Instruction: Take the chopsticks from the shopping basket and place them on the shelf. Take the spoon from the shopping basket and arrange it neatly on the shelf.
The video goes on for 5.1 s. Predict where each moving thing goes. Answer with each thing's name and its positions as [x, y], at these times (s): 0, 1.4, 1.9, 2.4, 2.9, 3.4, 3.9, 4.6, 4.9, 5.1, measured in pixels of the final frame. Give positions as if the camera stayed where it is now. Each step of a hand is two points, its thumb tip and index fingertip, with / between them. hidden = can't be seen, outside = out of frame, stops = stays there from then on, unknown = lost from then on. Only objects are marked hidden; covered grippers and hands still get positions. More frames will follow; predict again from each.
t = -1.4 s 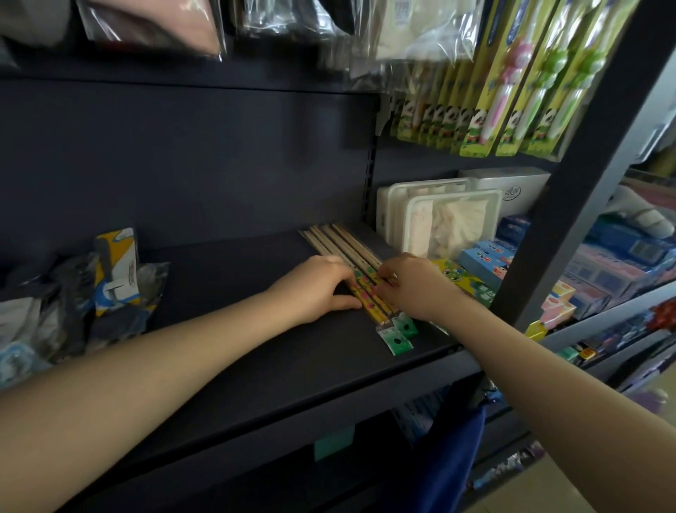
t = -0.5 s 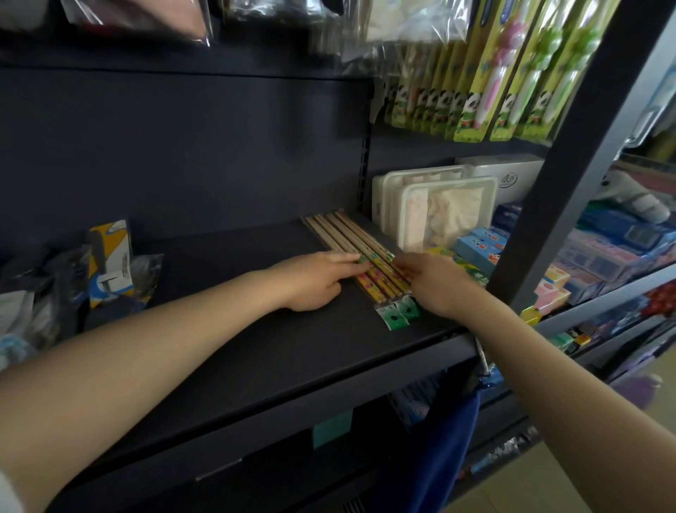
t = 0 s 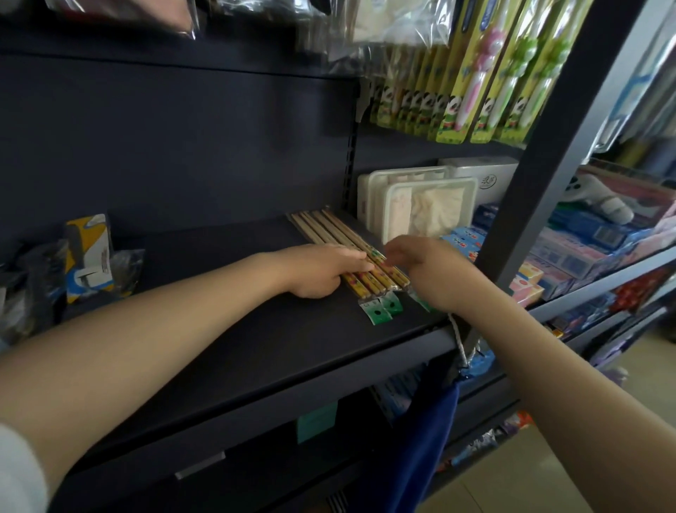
chopstick pack with green tag: [340, 267] [308, 270] hidden hidden hidden hidden hidden hidden hidden hidden
chopstick pack with green tag: [357, 263] [321, 260] hidden hidden hidden hidden hidden hidden hidden hidden
left hand: [331, 271]/[376, 258] outside outside outside outside outside outside outside outside outside
right hand: [419, 270]/[382, 247] outside outside outside outside outside outside outside outside outside

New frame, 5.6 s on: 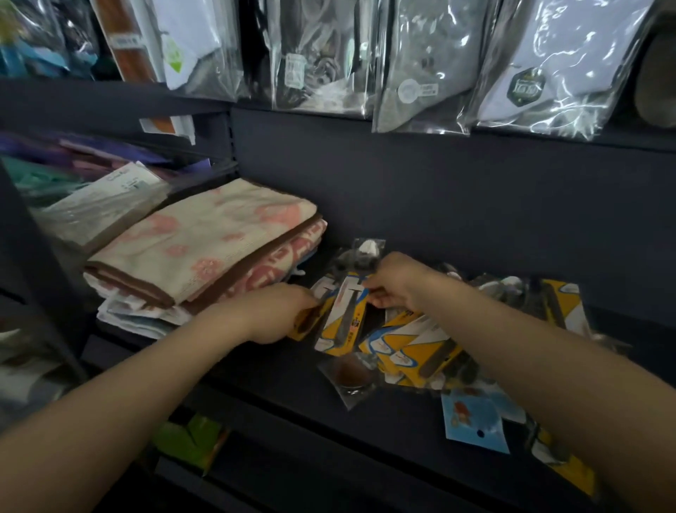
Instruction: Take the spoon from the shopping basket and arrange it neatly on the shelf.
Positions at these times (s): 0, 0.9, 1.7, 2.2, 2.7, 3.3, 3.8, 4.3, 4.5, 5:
spoon in yellow packet: [319, 296] [340, 276] [315, 277] stops
spoon in yellow packet: [349, 301] [364, 287] hidden hidden [332, 291] [337, 290] [341, 288] [341, 288] [343, 284] [348, 276]
spoon in yellow packet: hidden hidden [386, 282] [343, 288] [364, 304] [371, 303] [356, 318] [382, 307] [367, 298] [378, 292]
spoon in yellow packet: hidden hidden [389, 283] [351, 294] [370, 304] [376, 306] [365, 322] [397, 310] [381, 305] [394, 313]
spoon in yellow packet: hidden [433, 333] [394, 281] [359, 295] [376, 302] [383, 298] [375, 319] [412, 320] [398, 314] [426, 325]
left hand: [297, 309]/[330, 291] [357, 308]/[356, 287] [395, 292]/[395, 296] [314, 297]/[325, 307] [305, 295]/[321, 292] [371, 279]/[369, 270] [375, 317]/[369, 270] [415, 319]/[400, 274] [385, 287]/[388, 279] [395, 299]/[393, 267]
right hand: [364, 284]/[365, 282] [426, 274]/[426, 259] [437, 222]/[433, 220] [395, 247]/[396, 245] [403, 246]/[404, 243] [420, 241]/[419, 240] [411, 357]/[400, 348] [448, 262]/[472, 246] [437, 279]/[440, 277] [450, 272]/[442, 263]

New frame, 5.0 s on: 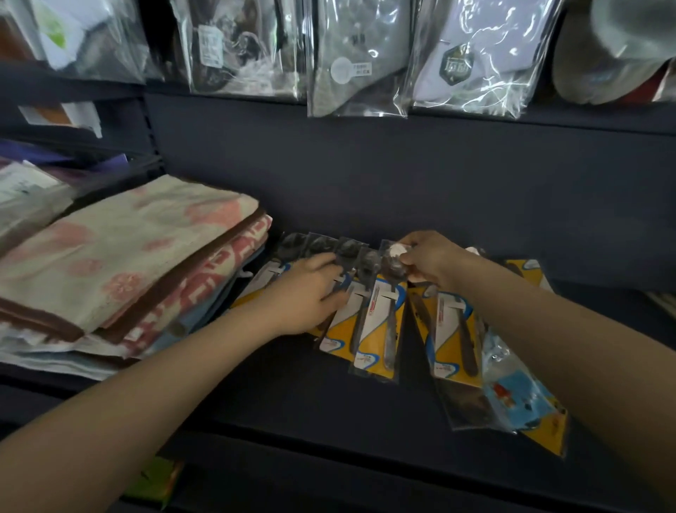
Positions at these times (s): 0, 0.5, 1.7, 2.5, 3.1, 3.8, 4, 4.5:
spoon in yellow packet: [299, 273] [285, 281] [285, 281] [287, 278] [291, 275] [288, 279] [287, 278] [284, 272]
spoon in yellow packet: [333, 286] [314, 286] [318, 284] [315, 290] [315, 290] [323, 291] [329, 305] [306, 282]
spoon in yellow packet: [351, 305] [336, 294] [340, 292] [344, 290] [344, 290] [344, 290] [344, 290] [357, 297]
spoon in yellow packet: [383, 312] [358, 300] [364, 299] [370, 294] [370, 294] [370, 294] [370, 294] [383, 296]
left hand: [350, 291]/[345, 259] [320, 319]/[318, 284] [342, 347]/[353, 301] [315, 323]/[297, 277] [307, 319]/[297, 273] [300, 317]/[296, 283] [303, 313]/[295, 282] [320, 318]/[314, 301]
right hand: [402, 256]/[394, 249] [359, 254]/[357, 246] [379, 250]/[375, 245] [331, 265]/[328, 262] [314, 230]/[312, 229] [342, 249]/[344, 249] [328, 253]/[327, 246] [363, 240]/[356, 241]

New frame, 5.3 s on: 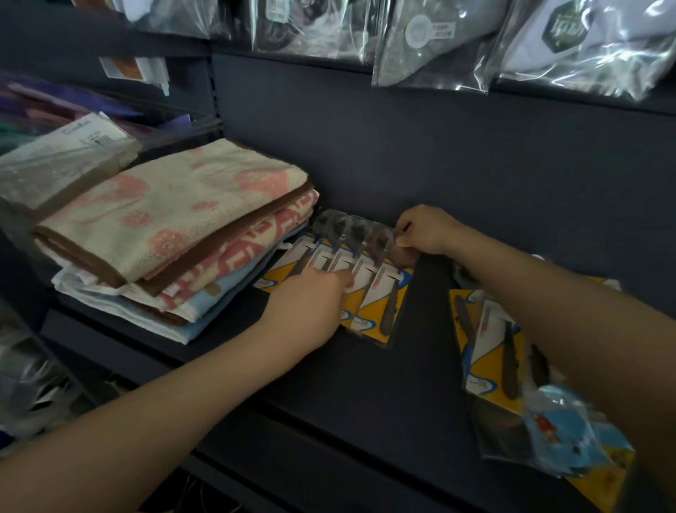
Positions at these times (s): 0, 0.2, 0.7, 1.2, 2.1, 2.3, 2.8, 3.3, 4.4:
spoon in yellow packet: [494, 344] [494, 344] [494, 344] [517, 341] [393, 294] [402, 294] [415, 295] [399, 287] [415, 293]
spoon in yellow packet: hidden hidden hidden hidden [479, 331] [475, 326] [483, 304] [422, 283] [447, 309]
left hand: [340, 284]/[353, 271] [350, 297]/[358, 268] [371, 331]/[365, 266] [528, 379]/[506, 321] [375, 268]/[376, 268] [394, 275]/[391, 269] [417, 282]/[398, 282] [399, 263]/[398, 287] [418, 320]/[422, 278]
right hand: [397, 236]/[397, 226] [395, 237]/[399, 228] [456, 251]/[458, 241] [486, 312]/[535, 332] [444, 296]/[468, 280] [457, 292]/[472, 283] [457, 258]/[464, 274] [478, 245]/[470, 246] [477, 241]/[471, 253]

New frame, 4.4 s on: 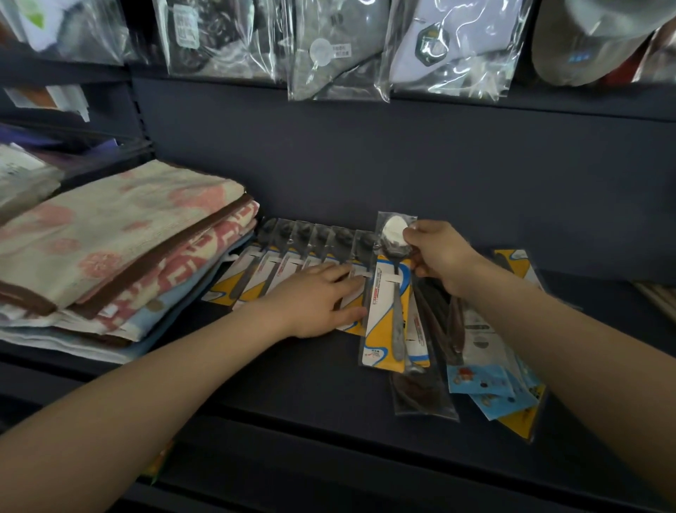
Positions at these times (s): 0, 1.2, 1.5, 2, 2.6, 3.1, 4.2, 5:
spoon in yellow packet: [389, 294] [252, 312] [243, 308] hidden hidden [223, 323] [235, 316] [235, 316]
spoon in yellow packet: [415, 349] [413, 340] [435, 335] [423, 372] [300, 277] [303, 326] [252, 324] [268, 335]
spoon in clear packet with blue tag: hidden hidden hidden hidden hidden hidden [460, 330] [479, 300]
left hand: [363, 307]/[364, 269] [258, 276]/[261, 256] [321, 322]/[331, 291] [352, 268]/[338, 301] [220, 343]/[204, 352] [216, 387]/[243, 325] [329, 347]/[322, 326] [418, 322]/[414, 313]
right hand: [406, 230]/[401, 241] [375, 315]/[389, 265] [412, 270]/[411, 233] [349, 282]/[339, 213] [352, 214]/[358, 216] [300, 256]/[297, 254] [446, 293]/[447, 284] [470, 281]/[482, 296]

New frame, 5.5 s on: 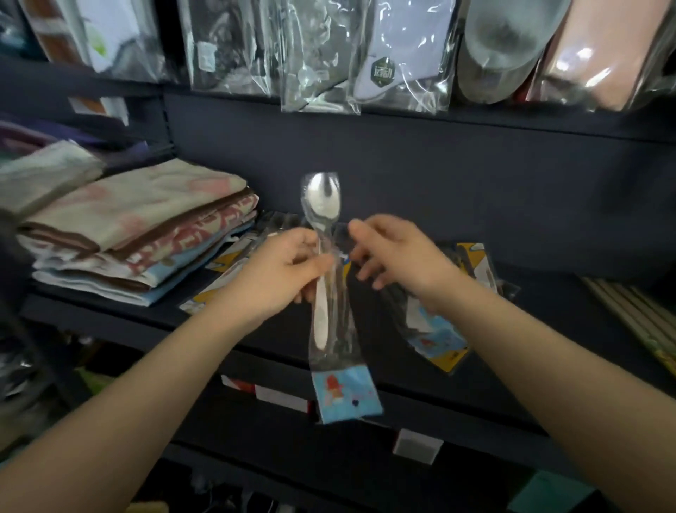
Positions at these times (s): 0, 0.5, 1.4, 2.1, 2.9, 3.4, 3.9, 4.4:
spoon in clear packet with blue tag: [332, 296] [298, 315] [294, 308] [267, 304] [277, 321] [277, 321] [258, 295] [262, 302]
spoon in clear packet with blue tag: [405, 293] [405, 293] [405, 293] [403, 294] [365, 265] [283, 307] [286, 307] [271, 302]
left hand: [332, 253]/[338, 252] [250, 281]/[262, 266] [259, 295]/[282, 279] [318, 293]/[336, 283] [376, 260]/[378, 278] [300, 306]/[295, 298] [298, 306]/[297, 271] [332, 291]/[338, 275]
right hand: [346, 225]/[346, 242] [335, 225]/[330, 228] [314, 237]/[316, 243] [382, 273]/[399, 272] [358, 220]/[355, 241] [331, 247]/[327, 244] [324, 243]/[329, 238] [374, 272]/[385, 256]

